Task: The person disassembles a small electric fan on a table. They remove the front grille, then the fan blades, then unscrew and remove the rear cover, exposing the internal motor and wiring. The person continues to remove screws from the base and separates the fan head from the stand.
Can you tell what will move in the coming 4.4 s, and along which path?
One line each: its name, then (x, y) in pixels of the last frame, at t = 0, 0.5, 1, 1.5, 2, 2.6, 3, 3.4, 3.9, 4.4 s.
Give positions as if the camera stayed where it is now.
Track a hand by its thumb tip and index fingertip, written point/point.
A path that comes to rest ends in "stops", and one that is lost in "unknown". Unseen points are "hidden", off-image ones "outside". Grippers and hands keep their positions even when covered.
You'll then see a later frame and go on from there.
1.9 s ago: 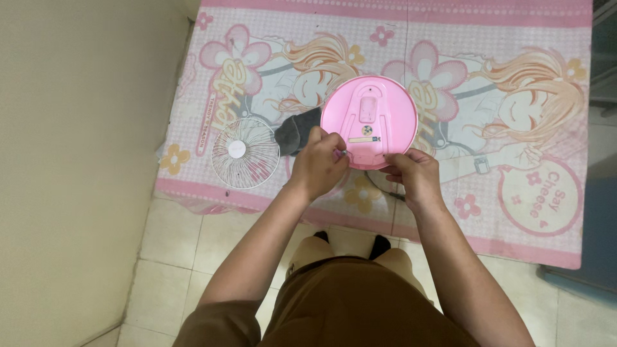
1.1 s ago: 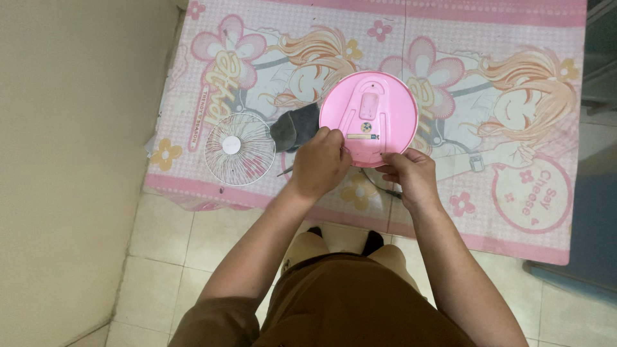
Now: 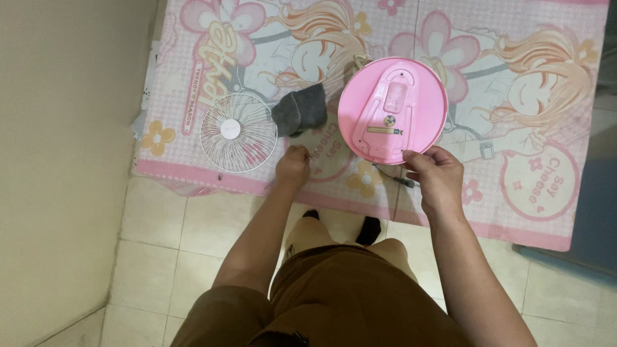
round pink fan base plate: (392, 111) (394, 112) (391, 112) (387, 105) (323, 81) (292, 85) (291, 89) (293, 90) (307, 99) (307, 99)
small cream electric fan body: (384, 120) (389, 122) (394, 128) (402, 126) (398, 119) (387, 111) (387, 114) stops
blue-handled screwdriver: (317, 138) (321, 136) (337, 169) (344, 167) (303, 153) (285, 133) (281, 134) (277, 141) (284, 106) (379, 114)
small brown switch strip: hidden hidden hidden hidden (405, 95) (397, 96) stops
left hand: (305, 157)/(306, 156) (342, 122)/(341, 114) (349, 116)/(352, 119) (343, 114)/(349, 116) (286, 104)/(293, 105) (279, 98)/(278, 103) (277, 103)/(276, 106) (276, 113)/(276, 114) (302, 103)/(298, 91) (374, 124)/(376, 106)
right hand: (409, 153)/(411, 153) (414, 148)/(411, 153) (458, 137)/(407, 138) (454, 134)/(399, 134) (405, 141)/(400, 140) (399, 144)/(395, 145) (399, 143)/(393, 145) (397, 145)/(395, 144) (396, 144)/(396, 148) (398, 140)/(397, 143)

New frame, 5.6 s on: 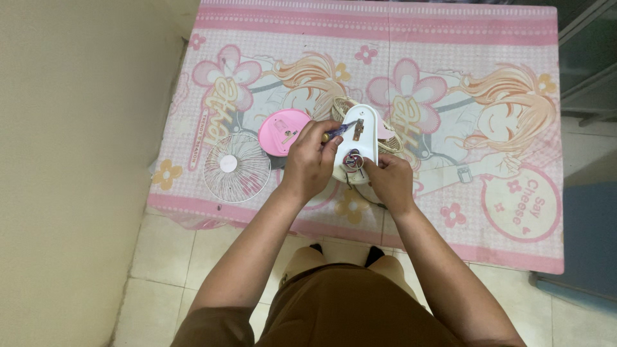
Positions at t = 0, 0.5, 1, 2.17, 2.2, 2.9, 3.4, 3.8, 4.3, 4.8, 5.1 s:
blue-handled screwdriver: (338, 131) (339, 133) (338, 132) (348, 132) (348, 132) hidden hidden hidden (356, 129) (353, 129) hidden
left hand: (338, 138)/(337, 124) (340, 141)/(338, 126) (338, 139)/(336, 124) (354, 136)/(346, 131) (354, 137)/(344, 132) (362, 137)/(348, 134) (362, 133)/(353, 126) (363, 135)/(353, 127) (355, 135)/(346, 129) (353, 139)/(342, 134) (352, 145)/(347, 139)
right hand: (363, 159)/(365, 162) (361, 161)/(366, 161) (361, 162)/(366, 163) (361, 161)/(368, 165) (361, 161)/(369, 165) (362, 162)/(369, 165) (363, 161)/(368, 161) (362, 164)/(369, 165) (363, 163)/(368, 164) (362, 156)/(372, 144) (365, 142)/(369, 129)

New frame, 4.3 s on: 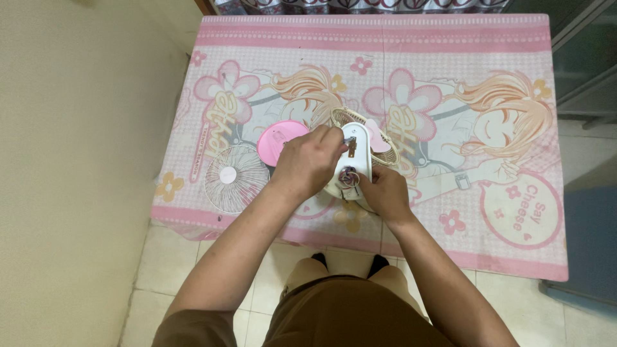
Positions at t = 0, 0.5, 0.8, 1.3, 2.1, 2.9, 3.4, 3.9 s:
right hand: (357, 175)/(363, 176) (356, 168)/(366, 155) (359, 154)/(363, 141) (354, 154)/(365, 147) (353, 158)/(365, 153) stops

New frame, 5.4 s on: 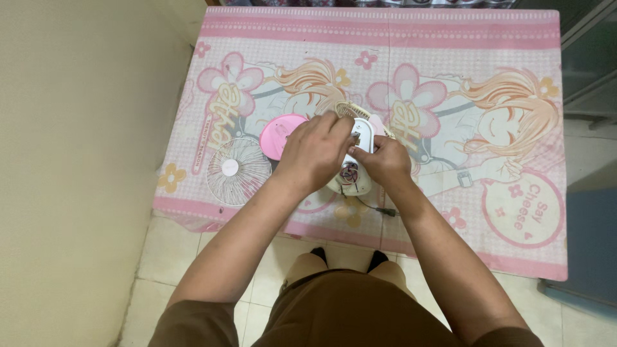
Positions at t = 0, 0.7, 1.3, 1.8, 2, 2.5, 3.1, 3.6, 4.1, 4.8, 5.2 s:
blue-handled screwdriver: hidden hidden (342, 130) (323, 141) (315, 144) (297, 150) hidden hidden hidden (293, 185) hidden
left hand: (351, 143)/(346, 130) (351, 139)/(344, 132) (333, 134)/(332, 127) (309, 123)/(303, 119) (331, 134)/(336, 125) (350, 147)/(353, 139) (352, 139)/(347, 132) (300, 186)/(299, 183) (297, 192)/(297, 187) (352, 149)/(344, 145) (348, 149)/(343, 148)

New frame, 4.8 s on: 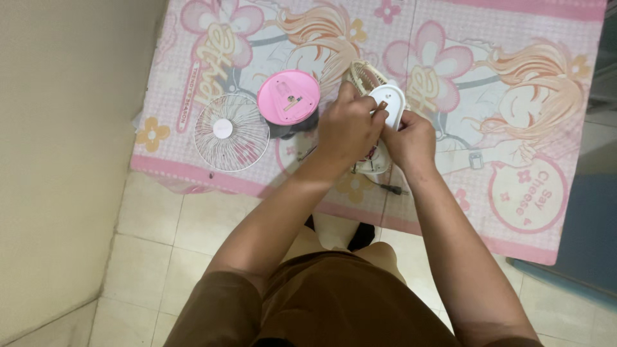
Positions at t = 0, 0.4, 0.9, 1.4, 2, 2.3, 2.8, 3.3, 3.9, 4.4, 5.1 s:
small cream electric fan body: (376, 120) (375, 122) (370, 118) (374, 118) (376, 120) (377, 132) (386, 144) (390, 143) (393, 125) (424, 109) (407, 133)
blue-handled screwdriver: (312, 149) hidden hidden hidden hidden (325, 189) (355, 199) hidden hidden (374, 144) hidden
small brown switch strip: (381, 109) (379, 113) (319, 102) (314, 126) (309, 146) (308, 154) stops
left hand: (385, 114)/(376, 109) (378, 114)/(372, 112) (325, 107)/(322, 105) (307, 149)/(302, 151) (310, 148)/(304, 149) (351, 139)/(354, 158) (384, 160)/(389, 162) (395, 173)/(396, 163) (386, 165)/(383, 129) (403, 153)/(376, 122) (418, 164)/(384, 105)
right hand: (379, 123)/(387, 122) (373, 125)/(385, 122) (373, 125)/(382, 122) (379, 122)/(381, 118) (382, 126)/(384, 123) (383, 149)/(384, 143) (398, 193)/(395, 187) (400, 199)/(397, 186) (417, 200)/(427, 143) (479, 131)/(476, 121) (475, 124)/(462, 120)

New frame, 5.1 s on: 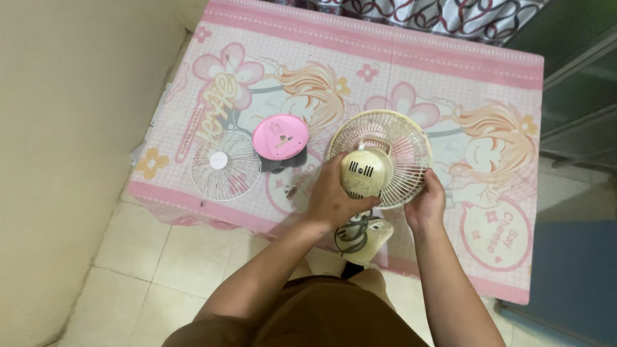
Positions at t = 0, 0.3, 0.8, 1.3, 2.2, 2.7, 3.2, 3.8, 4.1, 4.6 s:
small cream electric fan body: (371, 176) (368, 175) (382, 188) (382, 189) (389, 188) (392, 188) (384, 189) (369, 195) (366, 192) (364, 183)
blue-handled screwdriver: hidden hidden hidden (330, 177) (369, 187) (383, 186) (385, 178) (309, 171) hidden hidden
left hand: (377, 201)/(348, 153) (377, 204)/(353, 159) (375, 222)/(372, 170) (331, 183)/(342, 166) (359, 194)/(365, 185) (373, 194)/(385, 182) (376, 180)/(385, 170) (320, 179)/(310, 159) (318, 165)/(317, 154) (326, 142)/(326, 131)
right hand: (429, 170)/(418, 166) (408, 173)/(412, 165) (374, 224)/(383, 160) (373, 219)/(386, 175) (369, 214)/(391, 167) (373, 210)/(403, 169) (374, 201)/(408, 185) (371, 214)/(410, 201) (367, 219)/(402, 203) (355, 208)/(388, 207)

